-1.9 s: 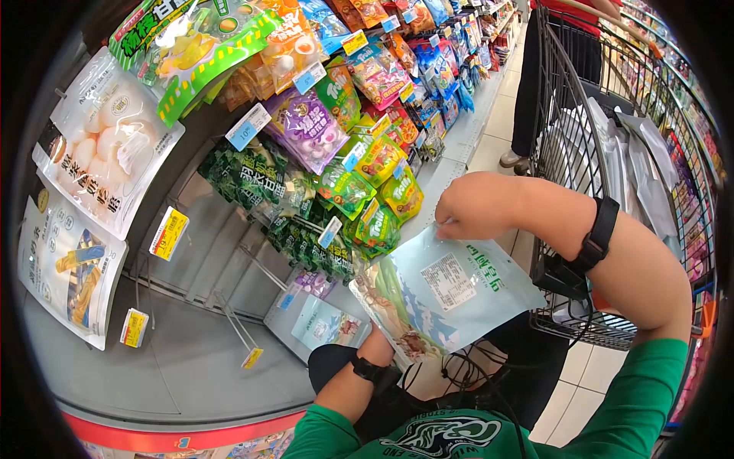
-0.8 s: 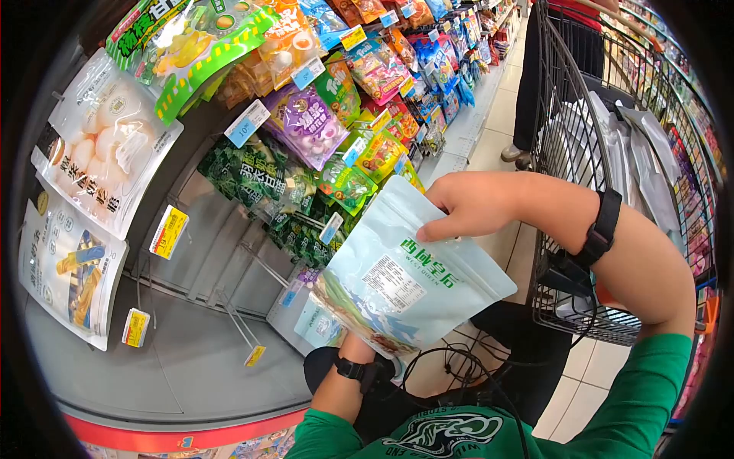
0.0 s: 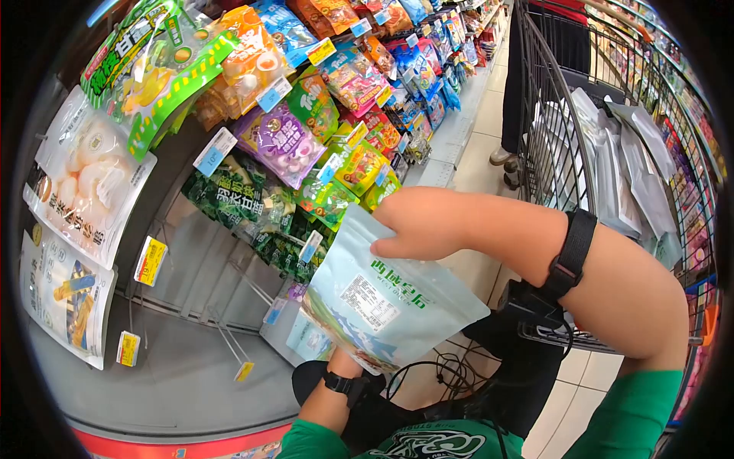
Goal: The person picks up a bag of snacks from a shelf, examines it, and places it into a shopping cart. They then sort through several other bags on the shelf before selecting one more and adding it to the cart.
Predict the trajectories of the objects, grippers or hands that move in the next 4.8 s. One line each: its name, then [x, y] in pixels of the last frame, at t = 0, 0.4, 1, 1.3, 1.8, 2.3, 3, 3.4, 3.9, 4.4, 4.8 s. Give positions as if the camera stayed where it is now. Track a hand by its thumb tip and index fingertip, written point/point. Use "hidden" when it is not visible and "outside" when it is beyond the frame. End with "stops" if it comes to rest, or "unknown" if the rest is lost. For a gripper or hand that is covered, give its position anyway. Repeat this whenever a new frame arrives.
light blue West Queen snack pouch: [384, 296] [406, 290] [398, 270] [382, 265] [371, 267] [358, 272] [338, 278] [348, 288] [367, 224] [343, 222] [370, 247]
right hand: [378, 251]/[396, 234] [411, 248]/[413, 244] [412, 230]/[409, 226] [405, 227]/[405, 224] [400, 230]/[402, 224] [382, 234]/[397, 219] [369, 248]/[383, 232] [359, 239]/[347, 232] [371, 185]/[338, 167] [355, 176]/[329, 129] [366, 171]/[383, 156]

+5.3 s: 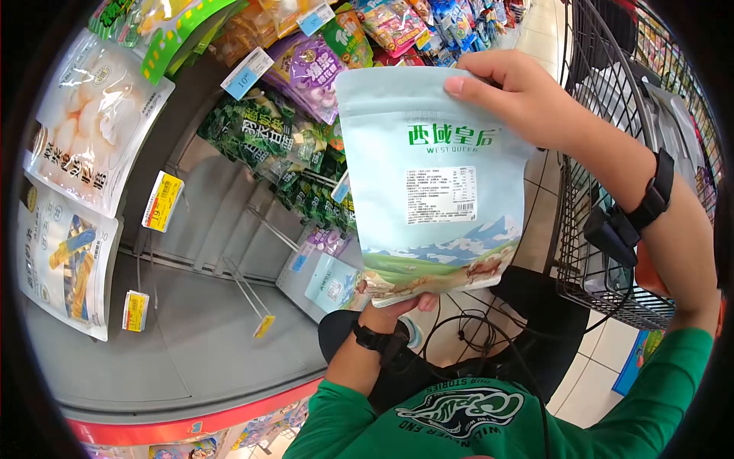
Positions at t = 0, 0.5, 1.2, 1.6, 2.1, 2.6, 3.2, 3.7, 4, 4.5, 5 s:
light blue West Queen snack pouch: [438, 189] [429, 179] [460, 217] [531, 306] [409, 271] [409, 288] [401, 297] [364, 321] [363, 329] [338, 319] [340, 293]
left hand: [394, 252]/[441, 266] [421, 257]/[377, 218] [449, 291]/[426, 251] [461, 337]/[471, 296] [378, 332]/[385, 311] [387, 342]/[390, 323] [382, 352]/[383, 343] [343, 352]/[357, 337] [353, 352]/[365, 336] [335, 348]/[337, 335] [346, 309]/[345, 309]
right hand: [451, 87]/[473, 105] [468, 97]/[477, 96] [479, 87]/[462, 71] [453, 73]/[435, 71] [468, 179]/[470, 183] [473, 221]/[461, 210] [440, 295]/[442, 264] [408, 334]/[398, 305] [393, 337]/[384, 312] [387, 326]/[380, 313] [397, 321]/[391, 318]

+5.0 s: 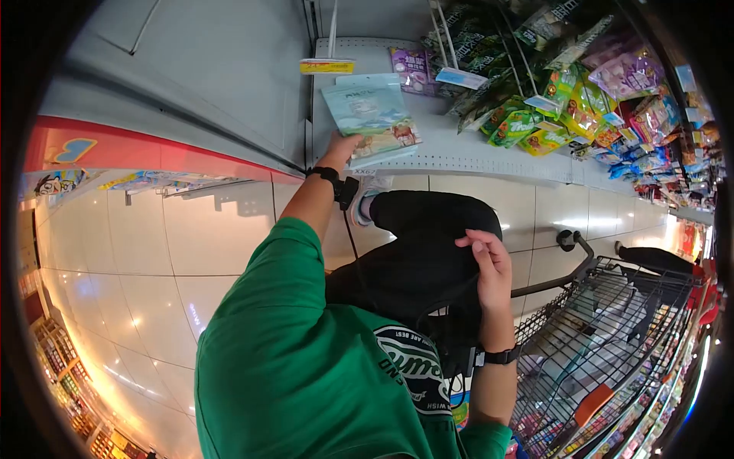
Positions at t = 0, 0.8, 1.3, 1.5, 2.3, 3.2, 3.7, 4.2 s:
light blue West Queen snack pouch: [373, 118] [397, 133] [397, 116] stops
left hand: [361, 135]/[355, 132] [391, 132]/[392, 125] [584, 249]/[583, 242] [515, 228]/[514, 214] [505, 239]/[516, 217] stops
right hand: [475, 244]/[467, 233] [637, 419]/[642, 399] [640, 388]/[637, 382] [593, 377]/[590, 378] [597, 378]/[593, 379] [596, 374]/[598, 375] stops

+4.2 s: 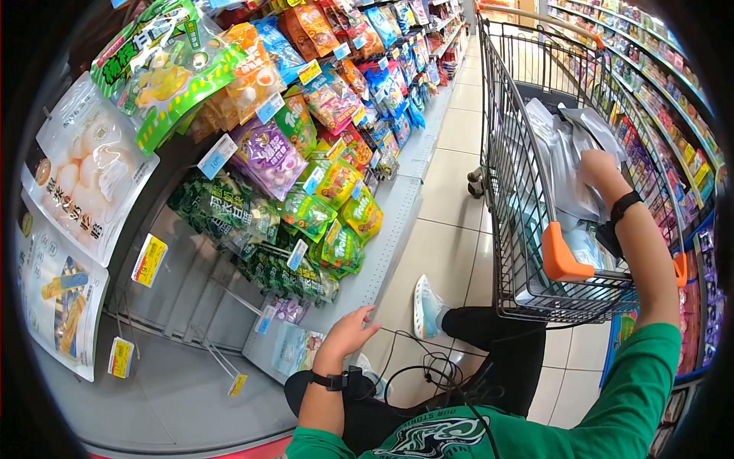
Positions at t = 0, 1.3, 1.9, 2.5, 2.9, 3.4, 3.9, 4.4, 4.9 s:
light blue West Queen snack pouch: hidden hidden hidden [551, 267] [571, 246] [635, 176] [556, 61] [332, 332] [356, 272]
left hand: [379, 326]/[371, 307] [371, 327]/[363, 308] [369, 328]/[363, 308] [372, 324]/[366, 305] [369, 330]/[363, 309] [372, 324]/[367, 305] [377, 316]/[382, 308] [354, 318]/[404, 315] [335, 311]/[370, 297]
right hand: [586, 175]/[588, 167] [606, 159]/[605, 134] [593, 147]/[590, 132] [547, 254]/[552, 251] [589, 229]/[600, 227] [651, 117]/[664, 117] unknown

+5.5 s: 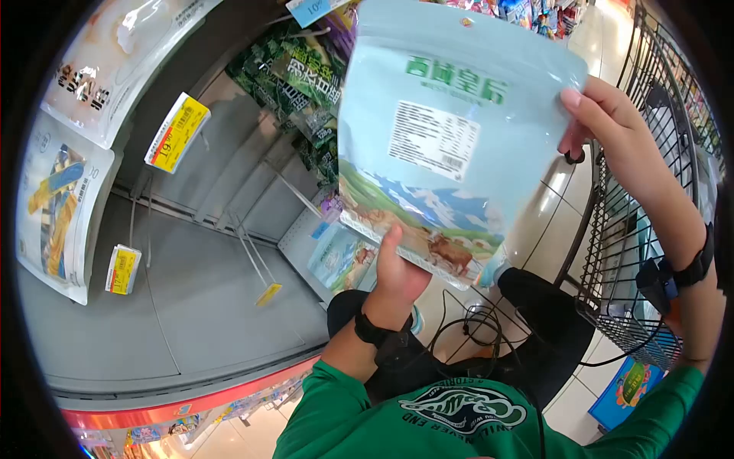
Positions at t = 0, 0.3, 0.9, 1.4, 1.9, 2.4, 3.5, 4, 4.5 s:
light blue West Queen snack pouch: [447, 143] [461, 150] [457, 161] [456, 159] [457, 166] [460, 167] [482, 179] [503, 207] [511, 226]
left hand: [389, 221]/[417, 199] [411, 235]/[430, 204] [395, 232]/[420, 207] [395, 230]/[419, 205] unknown
right hand: [566, 96]/[551, 119] [568, 100]/[558, 122] [566, 119]/[559, 131] [569, 127]/[559, 133] [562, 134]/[551, 127] [565, 142]/[548, 129] [564, 152]/[546, 140] [563, 145]/[547, 131] [559, 134]/[570, 136]

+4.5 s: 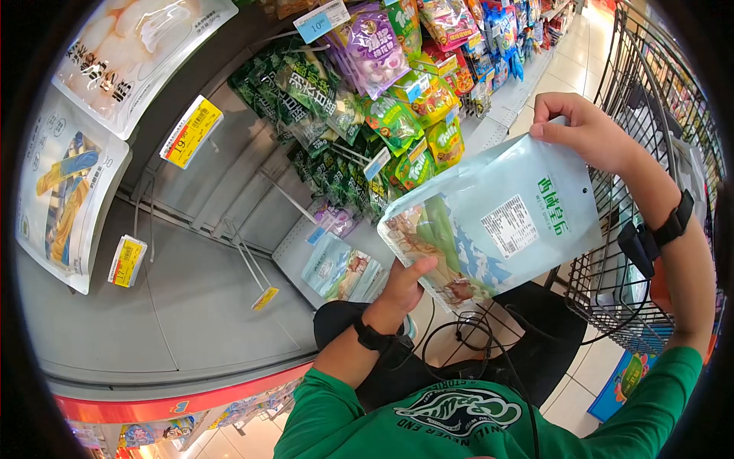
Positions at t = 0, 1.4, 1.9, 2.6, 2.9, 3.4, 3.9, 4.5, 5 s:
light blue West Queen snack pouch: [495, 220] [488, 206] [482, 202] [465, 190] [461, 188] [452, 183] [449, 182] [447, 180] [443, 179]
left hand: [432, 259]/[432, 228] [418, 248]/[425, 223] [416, 246]/[425, 224] [398, 237]/[415, 217] [396, 237]/[412, 218] [391, 236]/[407, 214] [392, 236]/[405, 216] [391, 232]/[405, 211] [388, 232]/[401, 212]
right hand: [534, 133]/[544, 135] [531, 135]/[522, 128] [532, 142]/[522, 137] [537, 166]/[527, 156] [535, 164]/[536, 158] [538, 183]/[540, 168] [536, 169]/[535, 153] [539, 159]/[539, 155] [536, 158]/[540, 154]

